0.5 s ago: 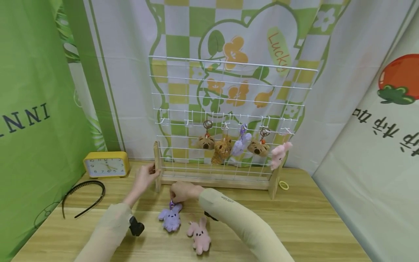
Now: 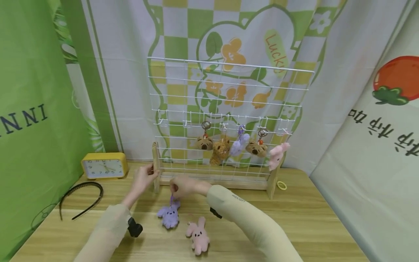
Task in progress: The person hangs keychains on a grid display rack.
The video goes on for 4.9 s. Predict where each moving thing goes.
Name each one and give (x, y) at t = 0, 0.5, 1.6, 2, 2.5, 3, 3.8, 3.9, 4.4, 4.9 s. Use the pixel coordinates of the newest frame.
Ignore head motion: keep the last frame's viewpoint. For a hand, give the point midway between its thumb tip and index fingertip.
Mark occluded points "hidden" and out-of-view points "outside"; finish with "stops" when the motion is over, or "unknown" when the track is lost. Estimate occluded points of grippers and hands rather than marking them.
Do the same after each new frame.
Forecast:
purple plush bunny keychain: (170, 215) (179, 195) (187, 142) (186, 144) (185, 143) (189, 145) stops
pink plush bunny keychain: (198, 237) (198, 237) (198, 237) (198, 237) (198, 237) (198, 237) (198, 237) (199, 236) (200, 237) (191, 207)
right hand: (178, 194) (181, 180) (188, 123) (189, 123) (192, 122) (197, 159) (196, 213) (196, 214) (196, 207) (194, 186)

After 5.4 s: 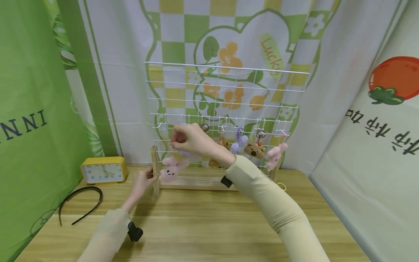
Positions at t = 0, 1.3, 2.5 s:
pink plush bunny keychain: (172, 170) (164, 150) (160, 151)
right hand: (177, 144) (167, 125) (197, 167)

